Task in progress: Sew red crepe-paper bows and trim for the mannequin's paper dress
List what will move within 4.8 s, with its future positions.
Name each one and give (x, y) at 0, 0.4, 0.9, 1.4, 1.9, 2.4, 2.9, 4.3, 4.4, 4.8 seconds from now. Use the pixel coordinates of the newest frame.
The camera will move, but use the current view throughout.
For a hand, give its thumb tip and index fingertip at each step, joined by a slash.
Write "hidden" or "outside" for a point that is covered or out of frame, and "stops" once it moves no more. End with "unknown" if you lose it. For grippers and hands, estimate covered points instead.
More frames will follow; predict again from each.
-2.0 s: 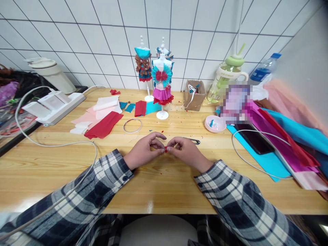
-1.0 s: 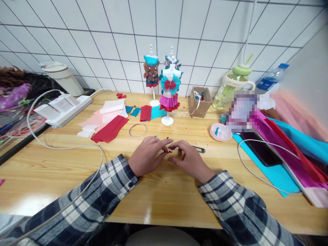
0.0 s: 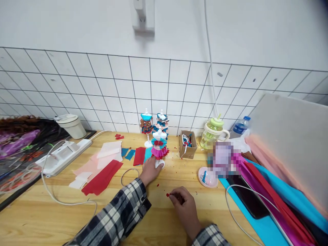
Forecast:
small red crepe-paper bow: (168, 195) (173, 173) (156, 175) stops
mini mannequin in pink, red and turquoise paper dress: (159, 146) (154, 156) (155, 174) (151, 178) stops
left hand: (161, 163)/(159, 161) (158, 179)/(158, 189) (152, 199)/(153, 208) (152, 201)/(152, 211) (151, 203)/(151, 211) (155, 202)/(154, 215) (156, 204)/(154, 219) stops
right hand: (170, 195)/(171, 196) (175, 175)/(174, 175) (159, 176)/(159, 176) (161, 173)/(160, 174) (159, 175)/(162, 176) (165, 178)/(162, 175) (163, 175)/(162, 173) (163, 176)/(160, 174) (162, 177)/(158, 173) (162, 178)/(158, 172)

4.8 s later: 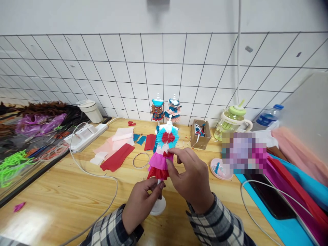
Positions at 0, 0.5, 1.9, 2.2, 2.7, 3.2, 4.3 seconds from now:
small red crepe-paper bow: (167, 154) (166, 156) (166, 155) (166, 154) (165, 155) (163, 150) (165, 186)
mini mannequin in pink, red and turquoise paper dress: (162, 155) (163, 155) (163, 155) (162, 154) (163, 155) (162, 153) (161, 185)
left hand: (164, 183)/(161, 198) (164, 184)/(161, 197) (163, 184)/(160, 196) (163, 184)/(161, 196) (163, 185)/(161, 197) (163, 180)/(165, 186) (140, 197)/(143, 196)
right hand: (172, 160)/(168, 153) (173, 160)/(169, 155) (172, 161)/(170, 158) (170, 159)/(169, 156) (170, 163)/(166, 158) (184, 159)/(182, 151) (189, 179)/(187, 176)

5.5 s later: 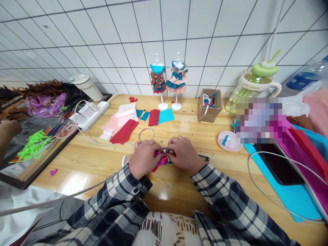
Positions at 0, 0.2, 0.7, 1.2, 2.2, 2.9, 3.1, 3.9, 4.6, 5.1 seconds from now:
mini mannequin in pink, red and turquoise paper dress: (162, 158) (163, 158) (162, 157) (159, 158) (159, 159) (154, 161) (153, 161) (155, 161) (167, 124) (176, 99)
left hand: (160, 154)/(163, 154) (161, 154)/(162, 154) (161, 153)/(162, 154) (151, 153)/(152, 152) (160, 161)/(163, 157) (137, 164)/(143, 149) (138, 163)/(141, 155) (141, 164)/(142, 164) (161, 140)/(162, 140) (179, 116)/(178, 114)
right hand: (167, 155)/(168, 153) (168, 155)/(169, 154) (168, 155)/(168, 154) (166, 155)/(170, 154) (167, 158)/(168, 157) (169, 162)/(160, 157) (168, 163)/(159, 158) (171, 162)/(160, 158) (197, 149)/(195, 137) (191, 151)/(184, 141)

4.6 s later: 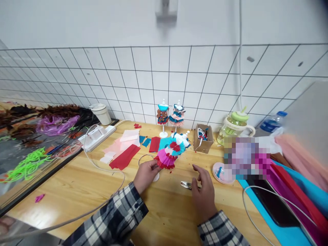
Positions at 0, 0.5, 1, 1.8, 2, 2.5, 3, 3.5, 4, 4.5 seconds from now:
mini mannequin in pink, red and turquoise paper dress: (171, 152) (177, 131) stops
small folded red crepe-paper sheet: (154, 144) (154, 144) (154, 144) (148, 143) (155, 154) (169, 183) (165, 184) (169, 179) (170, 183) (170, 184)
left hand: (162, 167)/(163, 168) (179, 145)/(178, 143) (173, 154)/(173, 147) (144, 147)/(144, 147) (149, 157)/(151, 154) (160, 175)/(167, 175) (163, 180)/(164, 174) (159, 173)/(168, 172) (166, 182)/(167, 176) (161, 180)/(164, 179)
right hand: (196, 179)/(194, 166) (190, 181)/(183, 170) (191, 180)/(184, 172) (189, 181)/(182, 177) (187, 180)/(184, 173) (182, 190)/(174, 184) (179, 194)/(171, 190) (179, 184)/(179, 174) (176, 184)/(177, 179) (180, 188)/(178, 189)

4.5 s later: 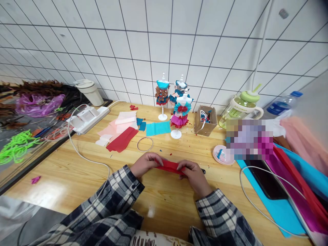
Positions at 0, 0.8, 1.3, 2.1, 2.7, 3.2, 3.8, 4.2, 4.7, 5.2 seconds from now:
small folded red crepe-paper sheet: (170, 167) (170, 170) (167, 160) (166, 157) (166, 158) (169, 166) (166, 157) (166, 159) (168, 161) (168, 163)
black thread snips: (203, 171) (203, 171) (190, 166) (177, 163) (180, 163) (185, 166) (179, 165) (172, 167) stops
left hand: (160, 162)/(163, 161) (167, 169)/(166, 175) (168, 163)/(165, 168) (169, 157)/(169, 160) (170, 160)/(170, 163) (172, 170)/(173, 168) (169, 161)/(169, 164) (169, 162)/(169, 164) (171, 164)/(171, 166) (170, 167)/(171, 169)
right hand: (180, 169)/(178, 170) (174, 168)/(174, 169) (185, 164)/(187, 159) (179, 165)/(176, 167) (176, 165)/(175, 164) (176, 166)/(177, 167) (180, 164)/(175, 168) (174, 168)/(172, 174) stops

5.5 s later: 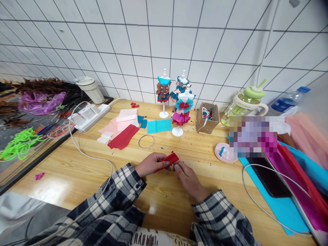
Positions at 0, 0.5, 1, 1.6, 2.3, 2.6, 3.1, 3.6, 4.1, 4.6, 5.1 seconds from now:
small folded red crepe-paper sheet: (170, 161) (167, 162) (168, 162) (168, 163) (167, 165) (167, 165) (168, 165) (168, 166) (168, 165) (168, 169) (168, 168)

